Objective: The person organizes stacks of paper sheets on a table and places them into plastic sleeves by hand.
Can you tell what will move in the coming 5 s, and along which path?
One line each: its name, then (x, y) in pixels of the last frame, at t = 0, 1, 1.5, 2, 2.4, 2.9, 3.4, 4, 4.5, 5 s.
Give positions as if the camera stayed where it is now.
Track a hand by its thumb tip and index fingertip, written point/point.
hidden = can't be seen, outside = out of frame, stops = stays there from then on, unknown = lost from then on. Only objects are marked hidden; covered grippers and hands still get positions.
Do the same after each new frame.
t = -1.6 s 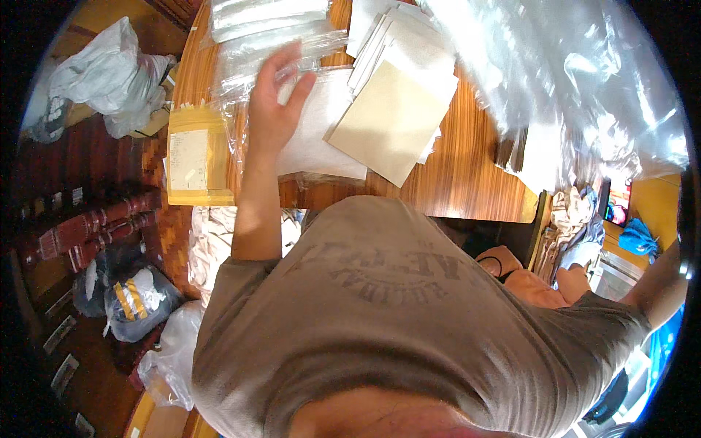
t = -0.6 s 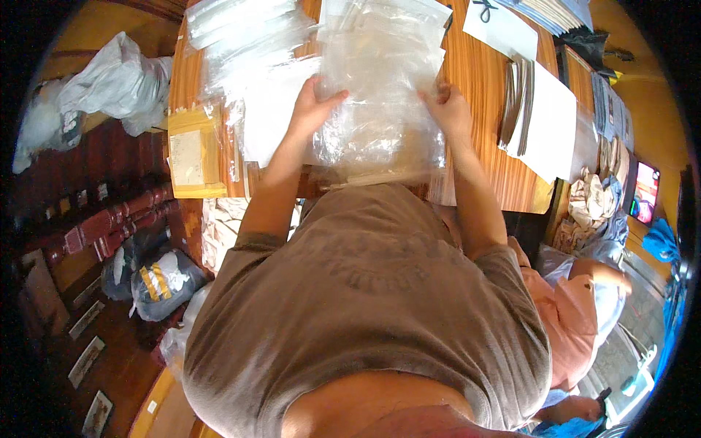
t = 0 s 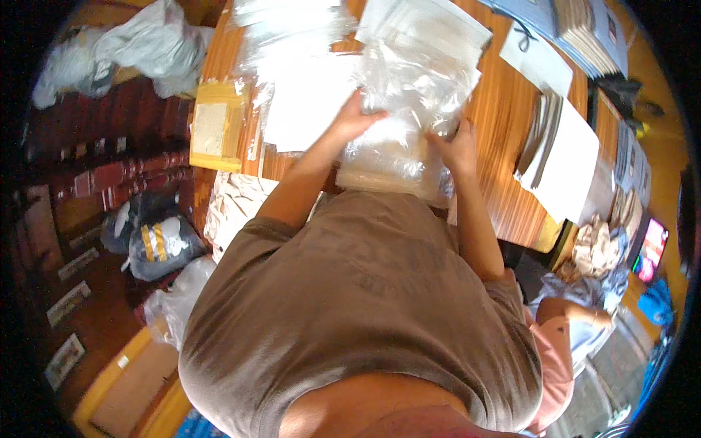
bunch of clear plastic sleeves: (403, 120) (193, 98) (307, 34) (308, 57) (284, 42) stops
folded bundle of clear plastic sleeves: (287, 11) outside outside outside outside stops
single clear plastic sleeve: hidden hidden hidden hidden (446, 39) (432, 36) (433, 40) (474, 0) (516, 22) (393, 26)
white card sheet with brown back: hidden hidden hidden hidden (447, 43) (431, 39) (428, 39) outside (451, 17) (364, 34)
left hand: (383, 112)/(368, 89) (179, 108)/(173, 99) (262, 25)/(264, 18) (271, 25)/(271, 21) (235, 24)/(232, 20) (402, 89)/(392, 51) (395, 42)/(374, 18) (417, 21)/outside (408, 74)/(407, 40) (355, 39)/(298, 19)
right hand: (432, 134)/(461, 116) (296, 8)/outside outside (292, 10)/outside (460, 94)/(484, 104) (452, 25)/(465, 20) (462, 19)/(459, 12) outside unknown

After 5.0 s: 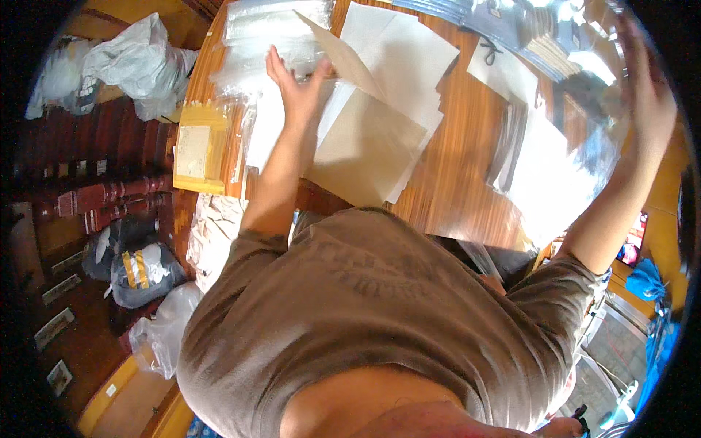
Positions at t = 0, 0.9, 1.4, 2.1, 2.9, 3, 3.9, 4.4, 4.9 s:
folded bundle of clear plastic sleeves: (274, 22) (274, 22) (279, 10) outside (267, 16) (273, 18) stops
single clear plastic sleeve: (370, 50) (263, 88) (154, 113) (284, 56) (270, 75) (261, 66) stops
stack of white and brown card sheets: (375, 131) (375, 131) (375, 131) (375, 131) (375, 131) (375, 131) (378, 112) (380, 117) (388, 115)
white card sheet with brown back: (342, 57) (376, 51) (376, 51) (376, 51) (376, 51) (376, 51) (394, 67) (405, 78) hidden
left hand: (333, 62)/(281, 43) (229, 108)/(227, 91) (143, 84)/(158, 72) (250, 31)/(252, 18) (213, 37)/(216, 32) (193, 48)/(196, 42) (346, 46)/(331, 45) (335, 96)/(332, 94) (351, 61)/(343, 69)

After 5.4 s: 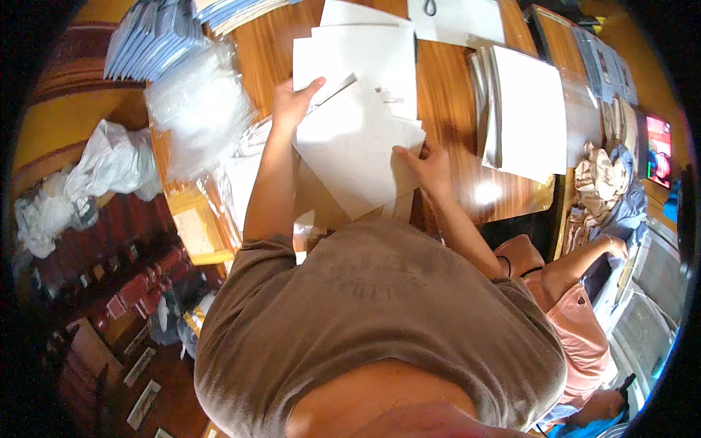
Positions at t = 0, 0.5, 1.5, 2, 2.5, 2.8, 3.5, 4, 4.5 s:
stack of white and brown card sheets: (356, 126) (322, 225) (397, 192) (408, 155) (412, 126) (414, 135) (416, 130) (425, 146) (337, 108)
left hand: (325, 83)/(320, 81) (247, 216)/(249, 201) (381, 194)/(362, 165) (377, 149)/(340, 117) (383, 144)/(342, 95) (323, 149)/(370, 101) (324, 109)/(354, 114) (375, 152)/(366, 120) (311, 124)/(311, 114)
right hand: (399, 152)/(407, 145) (402, 216)/(406, 197) (436, 185)/(446, 170) (431, 151)/(443, 132) (430, 135)/(443, 110) (442, 143)/(443, 120) (447, 148)/(449, 120) (442, 157)/(451, 137) (463, 25)/(457, 32)

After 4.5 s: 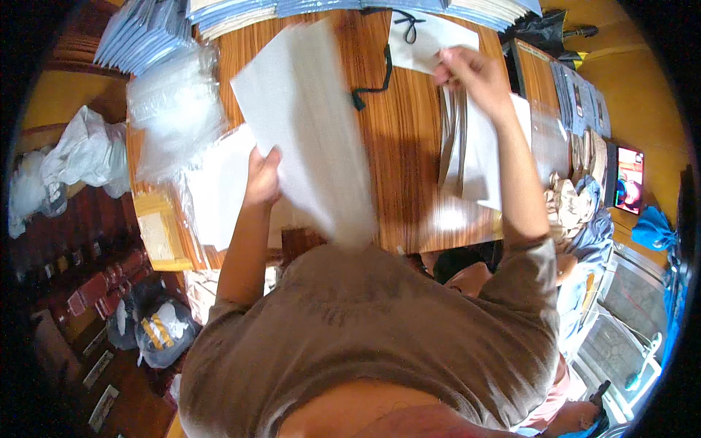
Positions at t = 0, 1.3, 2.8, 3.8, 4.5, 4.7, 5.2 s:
stack of white and brown card sheets: (307, 126) (317, 173) (490, 140) (490, 155) stops
single white card sheet: (429, 44) (327, 97) (493, 138) (494, 157) stops
stack of white sheets in plastic sleeves: (228, 192) (228, 192) (228, 192) (257, 204) (260, 222) (266, 235) (233, 186)
left hand: (279, 139)/(282, 129) (260, 149)/(285, 152) (463, 142)/(454, 154) (233, 243)/(223, 235) (273, 190)/(275, 166) (281, 193)/(285, 171) (227, 230)/(193, 198)
right hand: (442, 55)/(436, 61) (407, 99)/(418, 87) (526, 146)/(535, 147) (312, 193)/(349, 176) (305, 210)/(330, 180) (284, 209)/(290, 178) (295, 202)/(297, 188)

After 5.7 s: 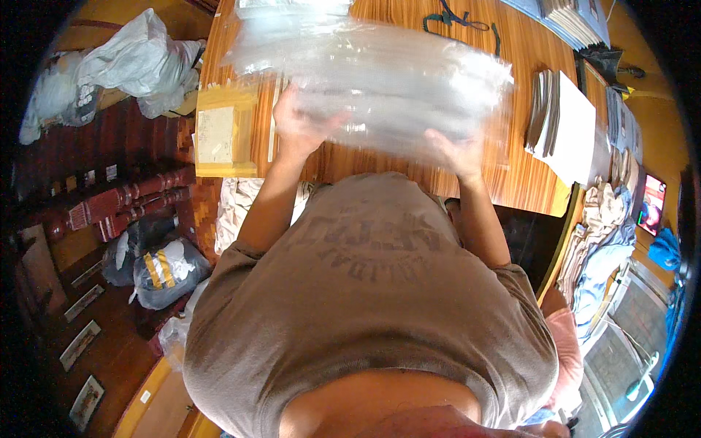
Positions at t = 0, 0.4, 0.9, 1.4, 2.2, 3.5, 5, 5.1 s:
stack of white sheets in plastic sleeves: (394, 93) (391, 110) (376, 113) (415, 130) (430, 132) (409, 128) stops
left hand: (346, 115)/(321, 87) (343, 109)/(327, 83) (321, 117)/(328, 112) (366, 172)/(361, 166) (454, 110)/(454, 99) (429, 93)/(430, 84) stops
right hand: (426, 131)/(436, 113) (425, 114)/(435, 98) (455, 111)/(458, 120) (485, 141)/(491, 144) (468, 139)/(472, 140) (453, 114)/(461, 115) (452, 109)/(454, 107) (459, 110)/(460, 106)

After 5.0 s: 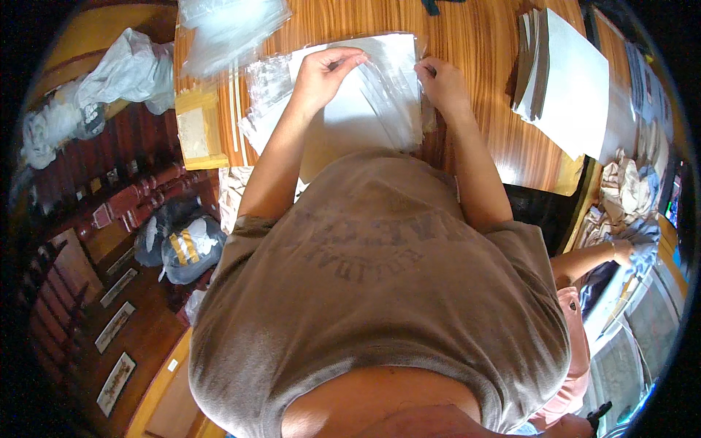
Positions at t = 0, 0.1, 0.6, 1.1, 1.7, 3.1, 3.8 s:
left hand: (361, 61)/(365, 57) (362, 59)/(365, 52) (387, 52)/(387, 47) (379, 60)/(380, 54) (365, 66)/(368, 62) (365, 63)/(363, 53) (366, 78)/(373, 73)
right hand: (414, 70)/(420, 68) (420, 70)/(423, 65) (395, 74)/(405, 69) (393, 73)/(399, 66) (399, 67)/(416, 68) (400, 79)/(423, 74) (401, 70)/(417, 59)

